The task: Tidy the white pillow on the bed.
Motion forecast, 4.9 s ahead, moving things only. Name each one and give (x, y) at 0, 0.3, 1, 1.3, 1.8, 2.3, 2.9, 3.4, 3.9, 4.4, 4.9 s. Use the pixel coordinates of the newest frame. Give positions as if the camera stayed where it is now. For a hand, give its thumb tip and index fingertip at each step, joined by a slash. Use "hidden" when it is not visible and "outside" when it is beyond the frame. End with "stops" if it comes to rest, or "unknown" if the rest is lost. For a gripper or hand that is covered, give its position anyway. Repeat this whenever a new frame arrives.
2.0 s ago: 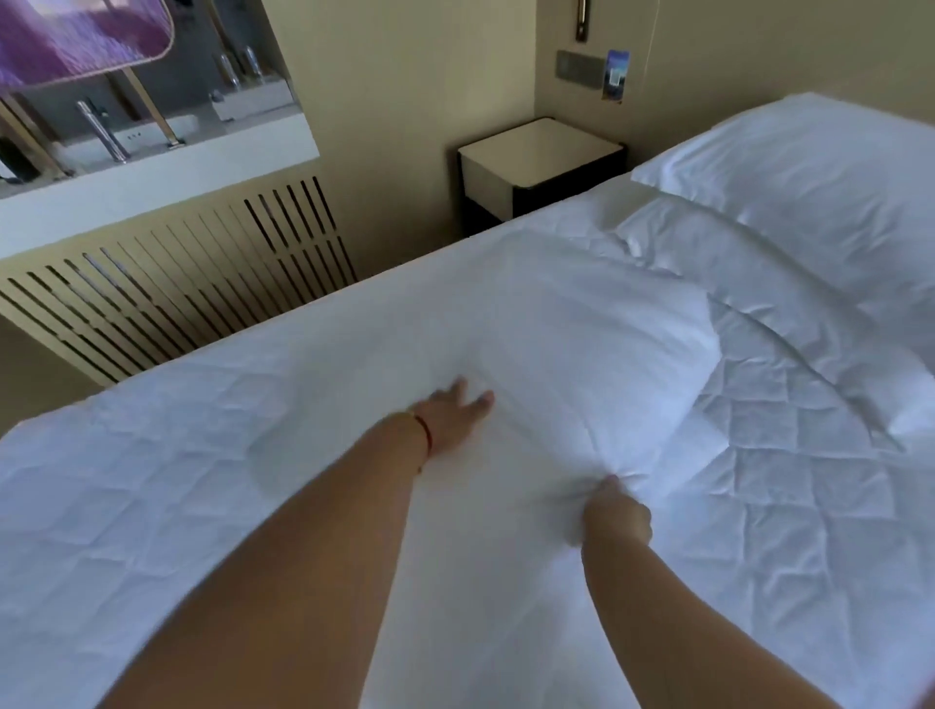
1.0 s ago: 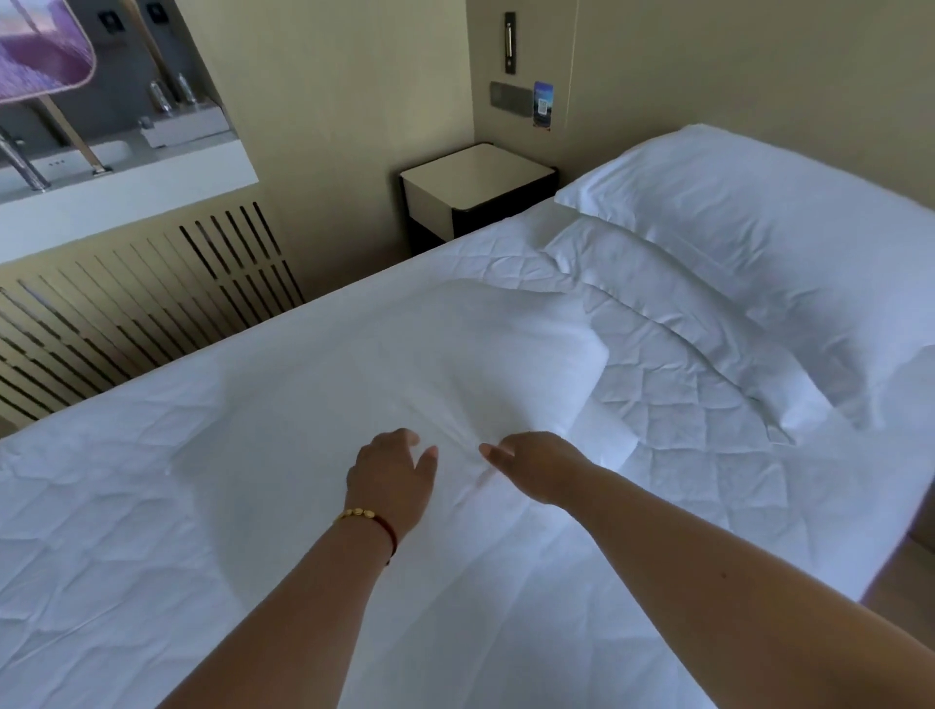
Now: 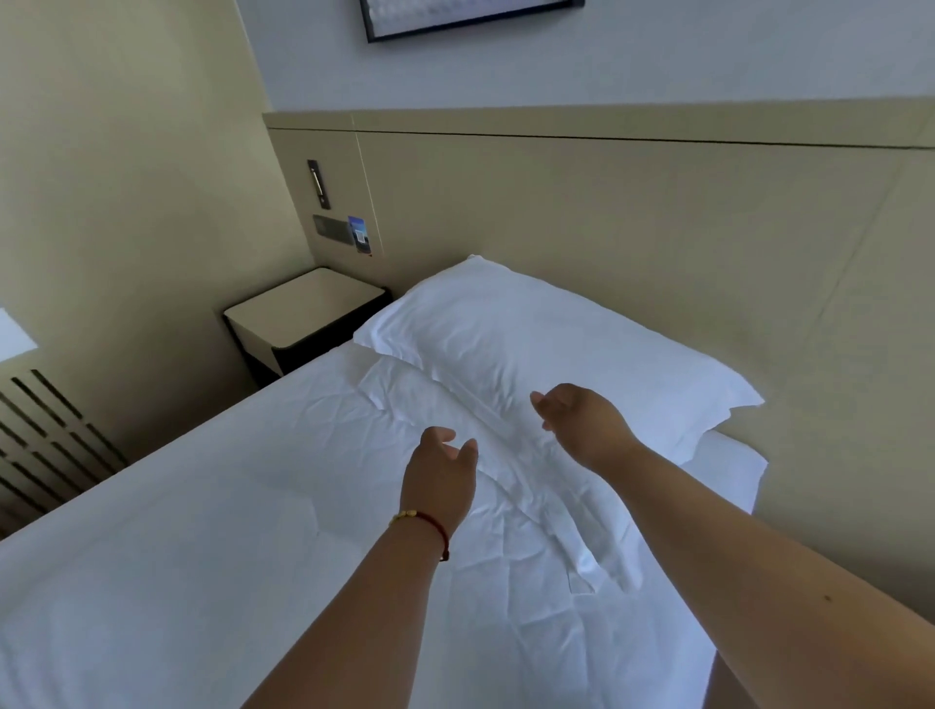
white pillow: (555, 358) (555, 358) (545, 386) (535, 381) (494, 416) outside hidden hidden outside stops
left hand: (468, 437)/(452, 428) (509, 378)/(484, 382) (540, 355)/(502, 401) (526, 337)/(503, 379) (399, 378)/(387, 401) unknown
right hand: (536, 389)/(550, 419) (565, 331)/(575, 345) (578, 314)/(608, 319) (571, 311)/(584, 321) (555, 271)/(591, 290) (105, 656)/outside unknown

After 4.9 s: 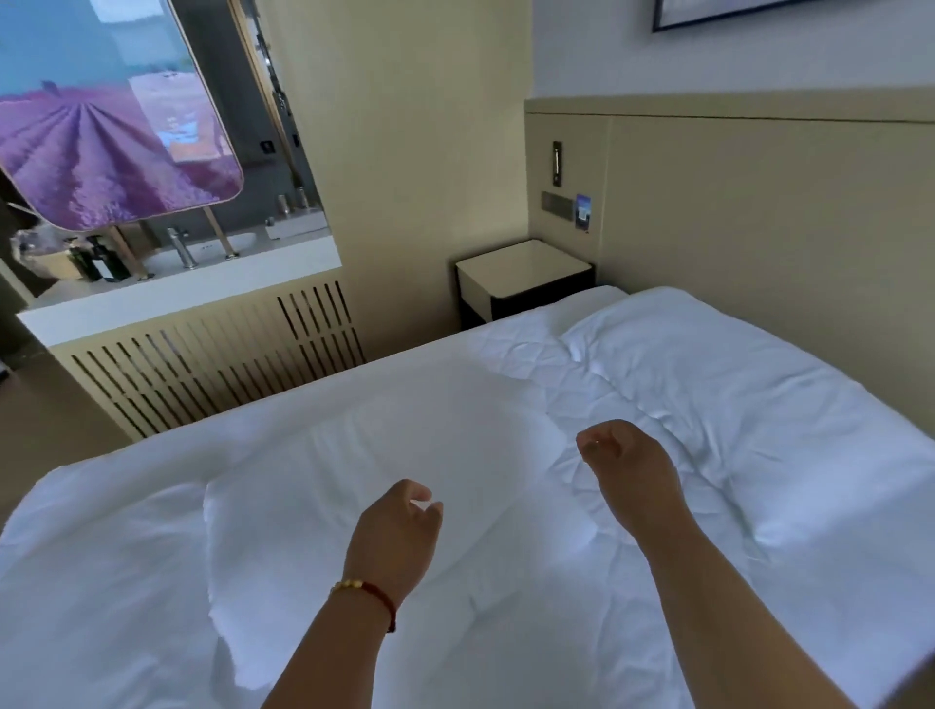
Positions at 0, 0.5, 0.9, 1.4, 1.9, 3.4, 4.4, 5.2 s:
white pillow: (745, 402) (745, 402) (745, 402) (745, 402) (745, 402) (662, 395) (631, 404) outside
left hand: (431, 497)/(430, 491) (575, 483)/(571, 482) (781, 430)/(764, 423) (802, 384)/(775, 384) (776, 363)/(753, 367) (766, 335)/(708, 386) (794, 342)/(777, 379) unknown
right hand: (582, 438)/(582, 452) (782, 480)/(778, 493) outside outside (873, 363)/(874, 373) (796, 320)/(757, 385) (780, 340)/(751, 370) (477, 563)/(403, 667)

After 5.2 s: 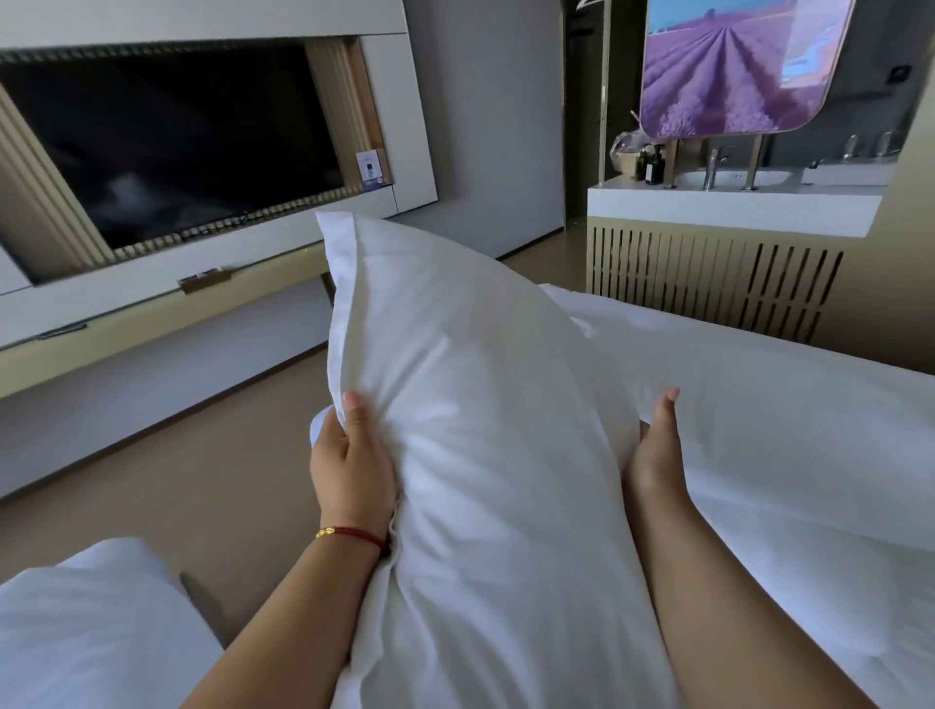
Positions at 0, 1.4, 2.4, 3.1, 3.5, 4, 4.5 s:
white pillow: (489, 468) (495, 371) (498, 352) stops
folded white duvet: (789, 497) (789, 497) (789, 497) (689, 481) (688, 474) (678, 477) (680, 463)
left hand: (343, 392)/(380, 402) (455, 338)/(455, 328) (635, 339)/(623, 337) (660, 386)/(654, 367) (631, 375)/(612, 361) (598, 368)/(571, 393) (624, 361)/(592, 366)
right hand: (663, 382)/(592, 402) (476, 314)/(491, 341) (752, 364)/(730, 386) (774, 414)/(800, 411) (821, 397)/(859, 415) (807, 419)/(863, 441) (825, 416)/(878, 439)

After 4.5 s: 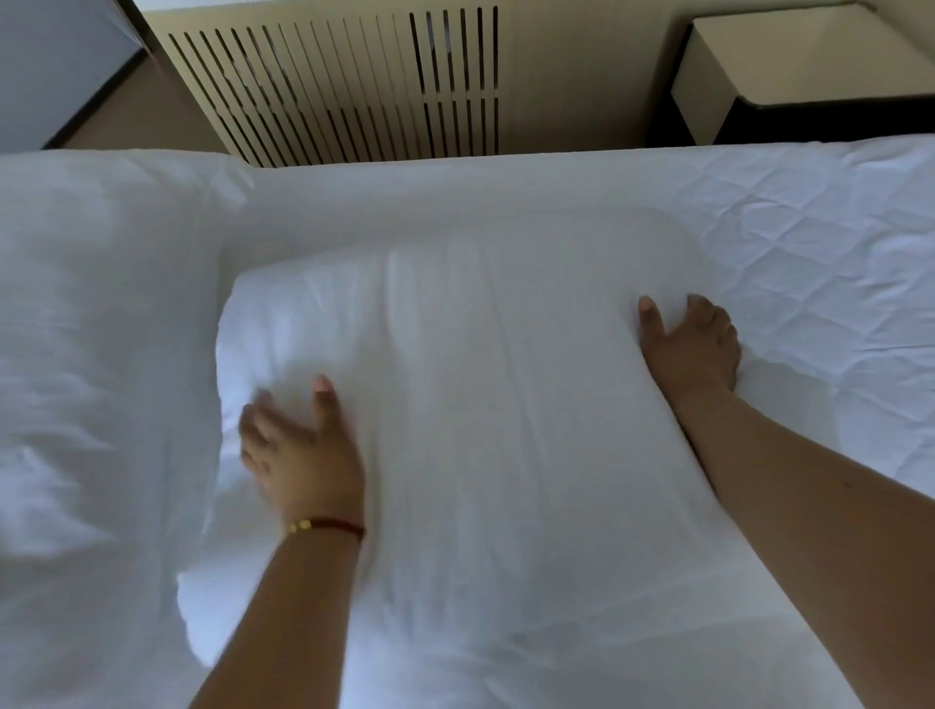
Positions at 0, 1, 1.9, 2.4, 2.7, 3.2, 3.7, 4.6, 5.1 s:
folded white duvet: (482, 431) (482, 443) outside outside (806, 708) (730, 643) outside outside outside
left hand: (317, 377)/(263, 397) (701, 501)/(642, 430) outside outside outside outside outside outside outside
right hand: (645, 302)/(699, 300) (769, 445)/(744, 462) outside outside (814, 526)/(750, 451) (708, 437)/(704, 363) (889, 368)/(845, 329) outside outside

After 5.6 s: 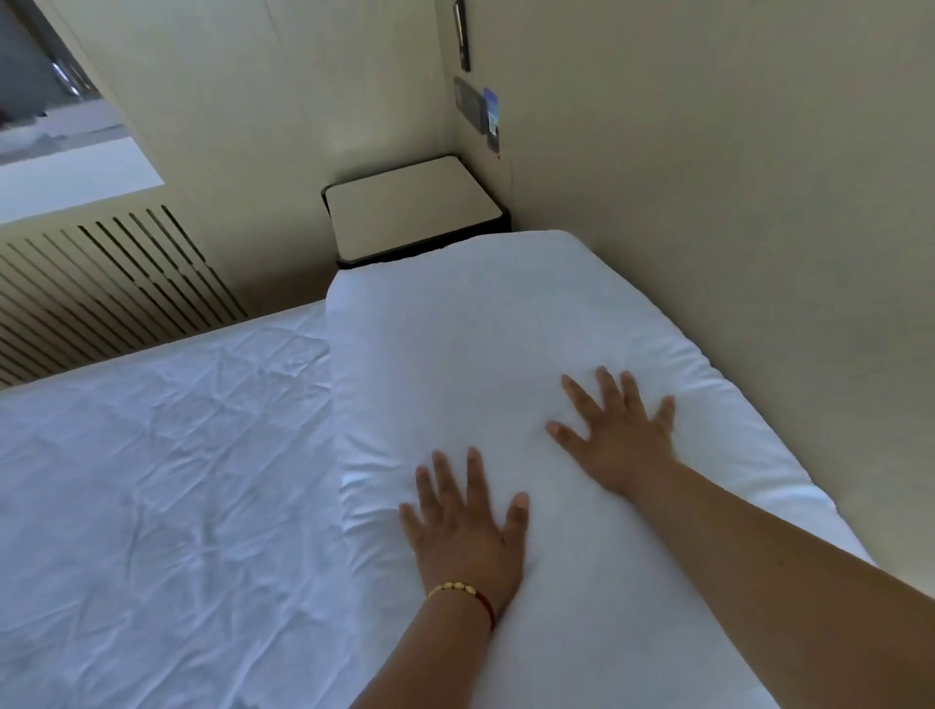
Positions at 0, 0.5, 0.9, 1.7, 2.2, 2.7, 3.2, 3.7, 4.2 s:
white pillow: hidden hidden hidden hidden hidden outside outside hidden (583, 568)
folded white duvet: (555, 439) (542, 484) (270, 591) stops
left hand: (516, 500)/(463, 445) (356, 616)/(331, 568) outside outside unknown
right hand: (552, 422)/(567, 374) (467, 451)/(514, 420) outside outside outside outside outside (90, 502)/(189, 480) (832, 316)/(829, 304)

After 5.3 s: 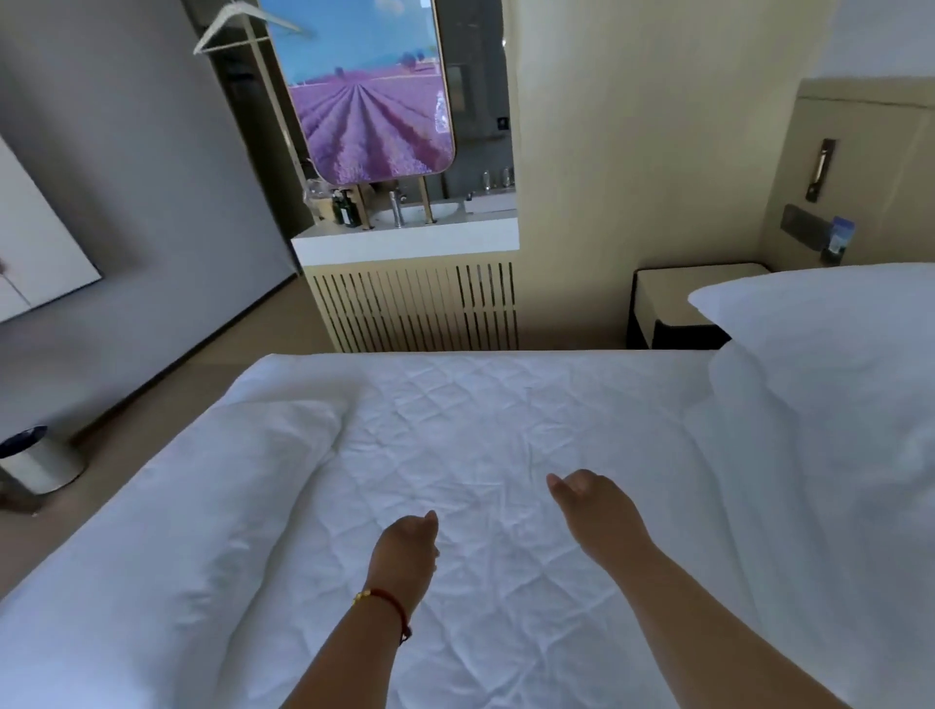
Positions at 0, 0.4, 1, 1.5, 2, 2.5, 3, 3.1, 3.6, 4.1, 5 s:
white pillow: (161, 556) (161, 556) (161, 556) (154, 549) (158, 540) (228, 523) (480, 457) (522, 430) outside outside outside
left hand: (430, 509)/(435, 534) (266, 555)/(268, 582) (27, 616)/(28, 621) (58, 547)/(25, 564) (86, 507)/(89, 519) (142, 451)/(135, 475) (352, 356)/(355, 399) (391, 324)/(403, 366) (785, 112)/(812, 161) outside/(889, 356) outside/(897, 434)
right hand: (550, 474)/(560, 502) (411, 499)/(417, 520) (207, 534)/(218, 552) (188, 530)/(248, 532) (200, 488)/(237, 491) (298, 439)/(310, 449) (629, 301)/(610, 333) (737, 257)/(695, 281) outside outside outside

